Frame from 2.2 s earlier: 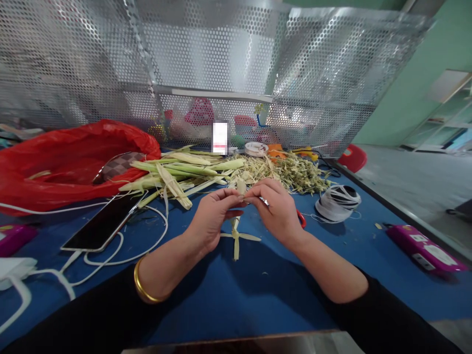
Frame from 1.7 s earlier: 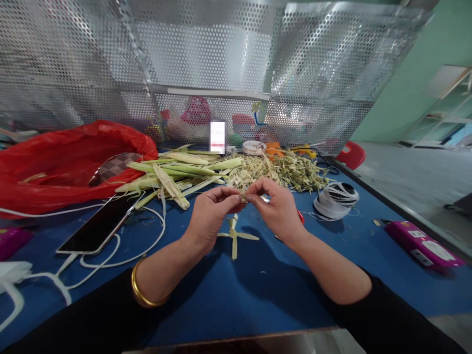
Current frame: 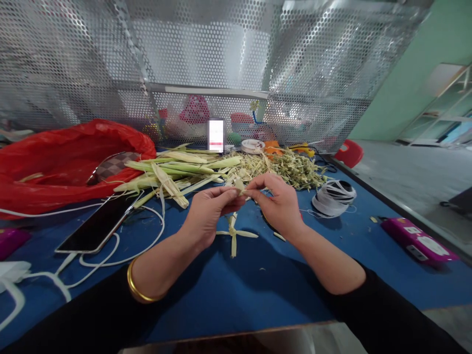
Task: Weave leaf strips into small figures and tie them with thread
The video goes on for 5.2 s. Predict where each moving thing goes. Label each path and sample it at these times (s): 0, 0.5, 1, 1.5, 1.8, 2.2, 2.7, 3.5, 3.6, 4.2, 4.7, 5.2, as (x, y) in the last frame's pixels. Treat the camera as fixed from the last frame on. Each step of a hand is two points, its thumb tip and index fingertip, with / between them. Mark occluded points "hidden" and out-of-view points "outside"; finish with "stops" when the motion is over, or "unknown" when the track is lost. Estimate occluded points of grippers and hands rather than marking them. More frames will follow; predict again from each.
folded pale leaf strip: (240, 189) (240, 193) (244, 192) (245, 191) (243, 193) (240, 195) (225, 185) (216, 182) (216, 182) (220, 184) (220, 186) (221, 177)
red and yellow scissors: (298, 215) (298, 215) (298, 215) (298, 215) (298, 215) (298, 215) (267, 208) (252, 209) (251, 208) (251, 212) (253, 210) (245, 213)
left hand: (242, 189)/(241, 192) (239, 193)/(241, 196) (245, 192)/(243, 193) (247, 193)/(244, 196) (245, 193)/(243, 199) (240, 193)/(237, 198) (229, 186)/(227, 192) (217, 181)/(217, 185) (218, 183)/(218, 186) (221, 182)/(220, 186) (220, 181)/(220, 187) (221, 175)/(222, 179)
right hand: (248, 190)/(250, 194) (249, 193)/(241, 200) (248, 191)/(250, 193) (244, 192)/(248, 196) (243, 194)/(247, 198) (245, 190)/(243, 196) (278, 215)/(269, 197) (248, 219)/(247, 198) (247, 218)/(245, 199) (245, 217)/(241, 210) (247, 209)/(244, 200) (245, 213)/(245, 200)

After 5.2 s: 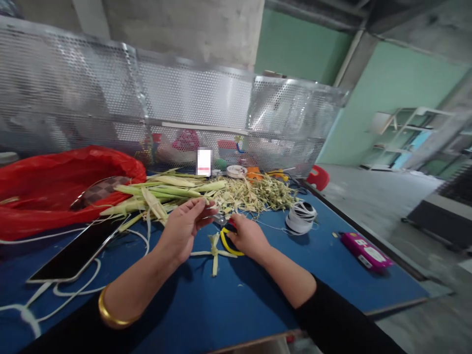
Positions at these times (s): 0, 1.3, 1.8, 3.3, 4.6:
folded pale leaf strip: (207, 202) (278, 271) (238, 230) (200, 202) (207, 202)
red and yellow scissors: (227, 233) (228, 230) (228, 230) (267, 245) (266, 238)
piece of thin white thread: hidden (289, 263) (249, 281) (222, 217) hidden
left hand: (207, 200)/(208, 203) (288, 272)/(281, 275) (240, 232)/(238, 235) (203, 202)/(196, 202) (203, 201)/(207, 201)
right hand: (229, 234)/(230, 222) (285, 305)/(279, 314) (269, 326)/(261, 329) (267, 236)/(261, 240) (274, 211)/(271, 219)

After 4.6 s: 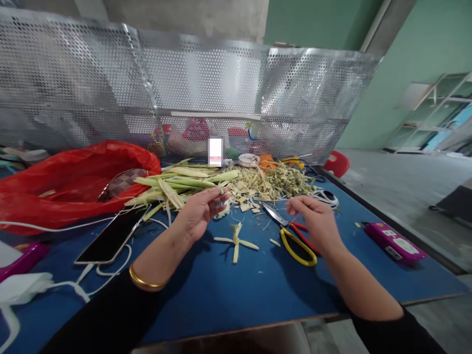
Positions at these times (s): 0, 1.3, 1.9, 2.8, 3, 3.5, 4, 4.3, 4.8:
folded pale leaf strip: (223, 192) (225, 214) hidden hidden hidden hidden hidden hidden hidden
cross-shaped woven leaf figure: (236, 241) (241, 214) (239, 216) (226, 210) (228, 214) (229, 214) (228, 215) (230, 215) (233, 224)
left hand: (219, 191)/(223, 190) (225, 210)/(225, 215) (237, 219)/(236, 225) (226, 212)/(225, 215) (230, 216)/(228, 220) (231, 216)/(229, 222) (231, 216)/(230, 221) (233, 218)/(228, 218) (235, 229)/(235, 222)
right hand: (293, 200)/(289, 208) (240, 210)/(240, 209) (238, 212)/(235, 211) (245, 211)/(236, 208) (242, 218)/(232, 219) (230, 224)/(236, 220) (234, 219)/(233, 221) (244, 209)/(243, 210) (240, 221)/(238, 224)

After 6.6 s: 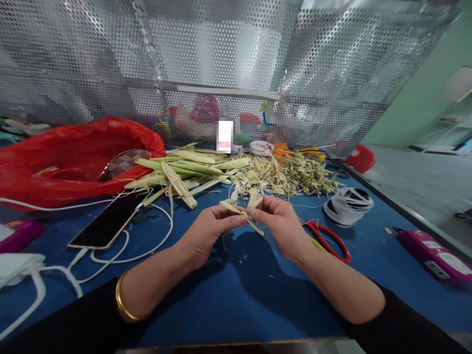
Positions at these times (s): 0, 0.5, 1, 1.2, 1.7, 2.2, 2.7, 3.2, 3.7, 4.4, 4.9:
cross-shaped woven leaf figure: (244, 213) (238, 214) (238, 220) (240, 219) (240, 217) (234, 217) (242, 216) (239, 217) (233, 216) (238, 214) (239, 219)
left hand: (249, 218)/(250, 214) (243, 215)/(241, 214) (244, 218)/(240, 218) (245, 218)/(241, 218) (245, 219)/(242, 219) (240, 217)/(237, 216) (248, 219)/(244, 217) (250, 222)/(246, 221) (242, 216)/(238, 217) (247, 220)/(246, 218) (250, 225)/(250, 219)
right hand: (246, 210)/(253, 216) (247, 212)/(244, 194) (252, 213)/(244, 218) (252, 211)/(250, 219) (249, 218)/(249, 222) (250, 218)/(239, 218) (248, 215)/(250, 221) (244, 216)/(252, 225) (247, 215)/(239, 210) (243, 213)/(251, 225) (248, 205)/(256, 215)

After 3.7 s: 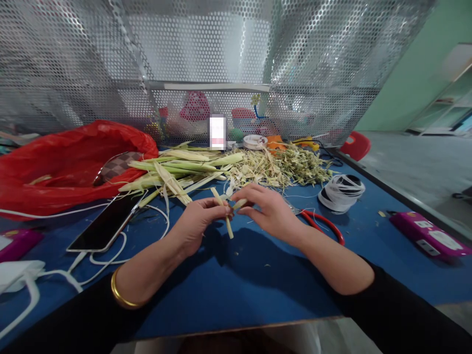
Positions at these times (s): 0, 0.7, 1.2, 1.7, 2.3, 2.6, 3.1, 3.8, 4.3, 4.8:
left hand: (235, 210)/(232, 211) (240, 214)/(239, 212) (243, 218)/(244, 212) (242, 217)/(241, 211) (238, 210)/(237, 210) (238, 212)/(236, 209) (240, 216)/(238, 213) (239, 213)/(237, 210) (238, 213)/(237, 209) (241, 214)/(241, 211)
right hand: (240, 209)/(233, 205) (236, 207)/(244, 219) (241, 200)/(249, 209) (239, 198)/(246, 210) (239, 202)/(245, 212) (239, 205)/(244, 214) (240, 204)/(243, 212) (283, 212)/(283, 216) (275, 201)/(271, 199) (241, 211)/(242, 218)

